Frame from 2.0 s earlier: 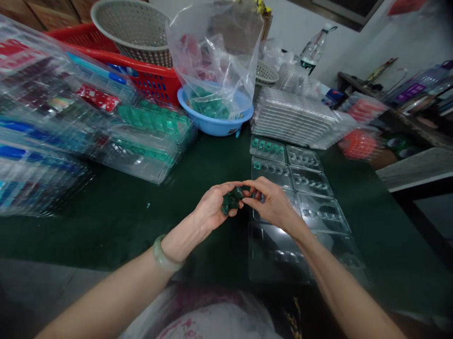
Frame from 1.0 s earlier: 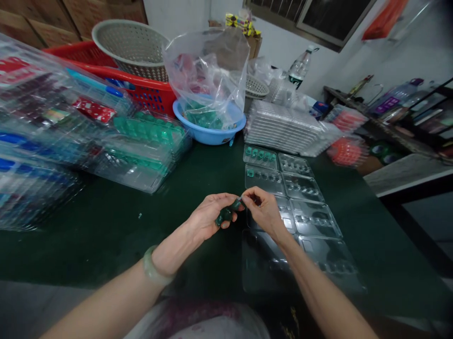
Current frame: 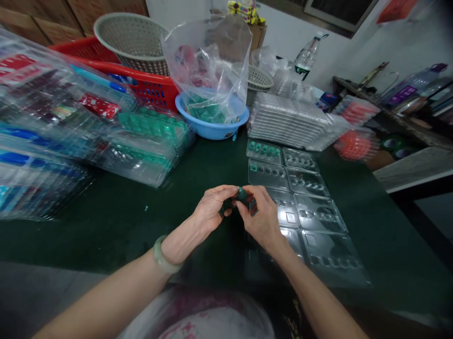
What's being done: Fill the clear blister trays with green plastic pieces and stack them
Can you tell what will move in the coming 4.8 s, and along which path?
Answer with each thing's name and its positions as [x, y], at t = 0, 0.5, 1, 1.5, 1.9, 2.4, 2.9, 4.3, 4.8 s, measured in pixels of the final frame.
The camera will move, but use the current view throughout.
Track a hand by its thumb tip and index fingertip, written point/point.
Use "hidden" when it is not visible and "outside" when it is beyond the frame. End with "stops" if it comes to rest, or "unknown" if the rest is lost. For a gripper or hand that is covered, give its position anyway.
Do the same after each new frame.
green plastic piece: [241, 194] [239, 196] [254, 193] [251, 187] [246, 196] [248, 198] [248, 193] [257, 167] [257, 167]
left hand: [238, 190]/[238, 190] [237, 191]/[234, 190] [234, 188]/[241, 184] [247, 189]/[247, 192] [245, 190]/[244, 194] [246, 193]/[242, 197] [241, 188]/[240, 192] [223, 177]/[235, 186] [236, 188]/[239, 187]
right hand: [244, 201]/[243, 190] [243, 201]/[241, 198] [260, 195]/[258, 189] [251, 194]/[255, 188] [253, 194]/[254, 191] [255, 198]/[256, 193] [257, 193]/[254, 186] [234, 205]/[233, 198] [243, 198]/[237, 196]

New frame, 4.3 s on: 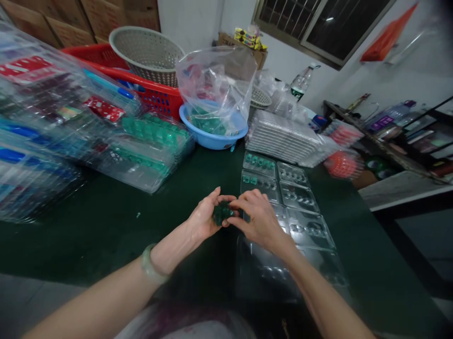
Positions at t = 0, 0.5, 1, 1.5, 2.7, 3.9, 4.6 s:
green plastic piece: hidden hidden [240, 204] [241, 207] [265, 180] [258, 182] [256, 183]
left hand: [221, 188]/[232, 197] [232, 200]/[235, 199] [241, 202]/[240, 201] [240, 204]/[238, 208] [236, 202]/[238, 211] [223, 193]/[229, 197] [214, 190]/[222, 192]
right hand: [230, 217]/[230, 210] [239, 210]/[233, 208] [244, 204]/[244, 201] [243, 207]/[244, 207] [265, 181]/[266, 178] [264, 183]/[259, 179] [259, 185]/[254, 174]

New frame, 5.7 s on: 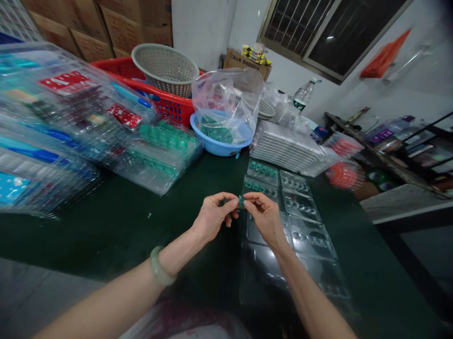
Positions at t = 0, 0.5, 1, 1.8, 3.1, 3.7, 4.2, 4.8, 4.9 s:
green plastic piece: [241, 202] [241, 206] [241, 204] [241, 207] [269, 191] stops
left hand: [240, 200]/[238, 200] [242, 207]/[240, 207] [239, 207]/[246, 206] [241, 202]/[241, 208] [232, 196]/[240, 200] [236, 199]/[242, 201] [246, 207]/[240, 210] [250, 214]/[250, 216] [250, 214]/[250, 217]
right hand: [246, 202]/[244, 197] [243, 210]/[241, 204] [246, 206]/[243, 200] [250, 209]/[247, 203] [266, 194]/[269, 180] [244, 215]/[242, 211] [250, 211]/[241, 213] [252, 217]/[248, 228] [252, 217]/[250, 229]

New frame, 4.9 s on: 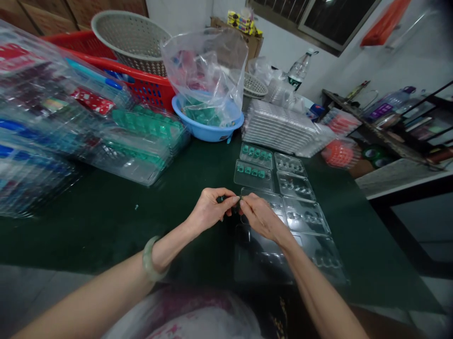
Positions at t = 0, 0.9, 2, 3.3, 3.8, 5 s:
green plastic piece: [239, 200] [237, 198] [237, 206] [267, 176] stops
left hand: [239, 199]/[240, 202] [237, 197]/[237, 198] [240, 203]/[239, 204] [225, 181]/[234, 186] [226, 185]/[237, 186] [227, 198]/[233, 187]
right hand: [242, 202]/[241, 214] [239, 206]/[237, 194] [247, 204]/[243, 198] [269, 179]/[269, 162] [234, 202]/[231, 198] [230, 202]/[231, 196]

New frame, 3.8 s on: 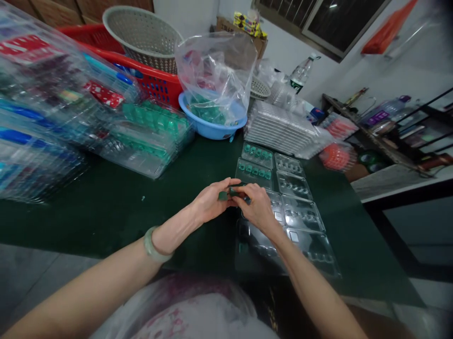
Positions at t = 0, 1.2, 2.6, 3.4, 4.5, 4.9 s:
green plastic piece: hidden [236, 191] [244, 184] [240, 186] [285, 155] [283, 159]
left hand: [231, 179]/[240, 181] [230, 192]/[236, 182] [239, 186]/[240, 186] [235, 184]/[229, 190] [230, 185]/[230, 184] [230, 186]/[230, 184]
right hand: [237, 197]/[234, 192] [233, 197]/[234, 191] [240, 192]/[240, 191] [237, 196]/[235, 188] [283, 156]/[283, 155] [283, 161]/[281, 158]

